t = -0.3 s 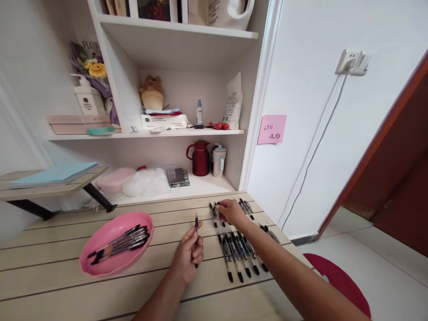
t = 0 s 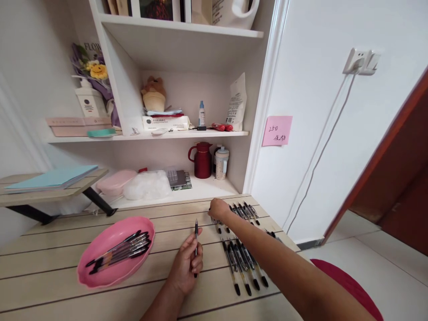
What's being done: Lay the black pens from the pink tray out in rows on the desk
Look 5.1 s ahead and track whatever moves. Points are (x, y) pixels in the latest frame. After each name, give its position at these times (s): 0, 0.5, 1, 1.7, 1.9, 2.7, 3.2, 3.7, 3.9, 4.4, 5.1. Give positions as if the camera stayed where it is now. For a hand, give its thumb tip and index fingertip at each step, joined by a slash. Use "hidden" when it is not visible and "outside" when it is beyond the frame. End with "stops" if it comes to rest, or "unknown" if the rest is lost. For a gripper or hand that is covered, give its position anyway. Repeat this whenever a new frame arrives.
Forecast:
right hand: (211, 214)/(211, 210) (208, 215)/(208, 208) (213, 214)/(214, 209) (201, 213)/(202, 224) (196, 217)/(202, 226) (199, 218)/(201, 225) (198, 218)/(200, 223) (200, 212)/(200, 217) (209, 202)/(209, 204) (219, 224)/(217, 225) (217, 223)/(217, 226)

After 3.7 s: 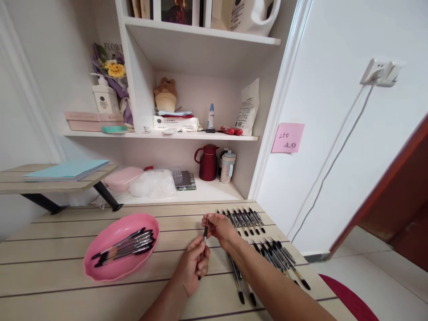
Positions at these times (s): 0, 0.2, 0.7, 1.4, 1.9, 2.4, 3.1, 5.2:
black pen: (203, 249) (203, 249) (202, 249) (201, 249) (201, 248) (203, 249) (216, 224) (218, 227)
left hand: (208, 244)/(209, 239) (207, 243)/(208, 235) (205, 242)/(207, 234) (206, 242)/(208, 234) (206, 242)/(208, 234) (208, 241)/(206, 233) (214, 217)/(210, 215) (131, 244)/(130, 247)
right hand: (207, 214)/(206, 218) (216, 204)/(215, 207) (224, 227)/(222, 228) (222, 226)/(221, 230) (220, 226)/(221, 227) (236, 280)/(232, 282) outside outside

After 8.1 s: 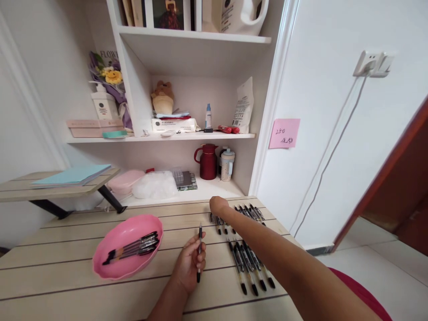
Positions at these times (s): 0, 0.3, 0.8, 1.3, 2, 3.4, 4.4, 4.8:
right hand: (209, 210)/(211, 206) (212, 219)/(212, 210) (214, 217)/(213, 209) (209, 214)/(210, 210) (214, 220)/(211, 217) (197, 223)/(200, 230) (215, 212)/(216, 214) (218, 227)/(216, 228)

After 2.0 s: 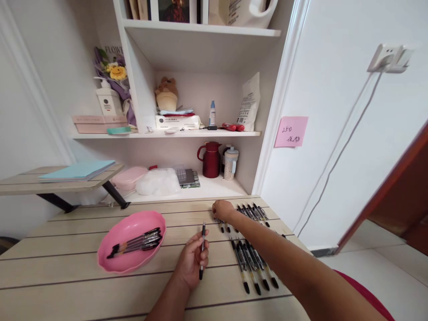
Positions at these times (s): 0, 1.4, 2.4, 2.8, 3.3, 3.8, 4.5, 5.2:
black pen: (202, 251) (202, 254) (200, 252) (201, 252) (201, 251) (202, 250) (209, 222) (213, 220)
left hand: (205, 240)/(207, 233) (205, 241)/(204, 237) (203, 240)/(204, 235) (203, 240)/(204, 235) (203, 240)/(204, 235) (204, 239)/(204, 234) (211, 213)/(208, 211) unknown
right hand: (217, 218)/(214, 215) (200, 220)/(203, 227) (218, 210)/(219, 212) (221, 225)/(219, 226) (219, 223)/(220, 224) (231, 231)/(230, 233) (237, 308)/(228, 308) (232, 311)/(230, 314)

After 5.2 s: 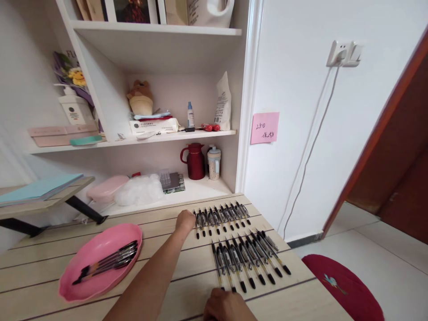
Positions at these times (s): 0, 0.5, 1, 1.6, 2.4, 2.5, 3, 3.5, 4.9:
black pen: hidden hidden (116, 249) (203, 313) (198, 314) (198, 318) (187, 313) (182, 304) (180, 294)
clear and black pen cap: hidden hidden (128, 241) (206, 265) (205, 269) (209, 260) (229, 236) (196, 215) hidden
right hand: outside outside outside (203, 260)/(199, 263) (200, 273)/(201, 276) (204, 266)/(202, 264) (224, 240)/(225, 234) (195, 224)/(197, 226) (191, 228)/(190, 219)

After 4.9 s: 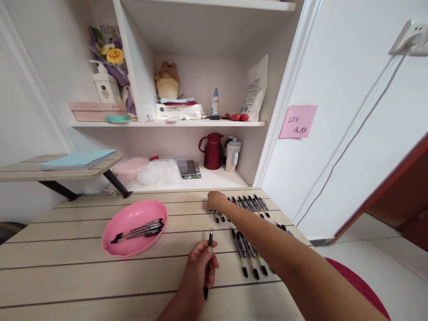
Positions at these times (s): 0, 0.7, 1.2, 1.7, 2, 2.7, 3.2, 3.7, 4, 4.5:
black pen: (208, 264) (208, 263) (208, 264) (208, 263) (208, 264) (217, 269) (215, 274) stops
left hand: (212, 247)/(216, 245) (213, 248)/(216, 245) (212, 247)/(216, 245) (212, 248)/(216, 246) (212, 246)/(215, 245) (225, 257)/(224, 261) (224, 258)/(225, 260) (223, 256)/(226, 254) stops
right hand: (211, 211)/(209, 203) (212, 209)/(210, 201) (211, 209)/(211, 201) (212, 207)/(211, 202) (214, 206)/(212, 220) (220, 241)/(223, 250) (224, 240)/(220, 247) (223, 241)/(218, 248) (223, 242)/(220, 248) (228, 237)/(221, 242)

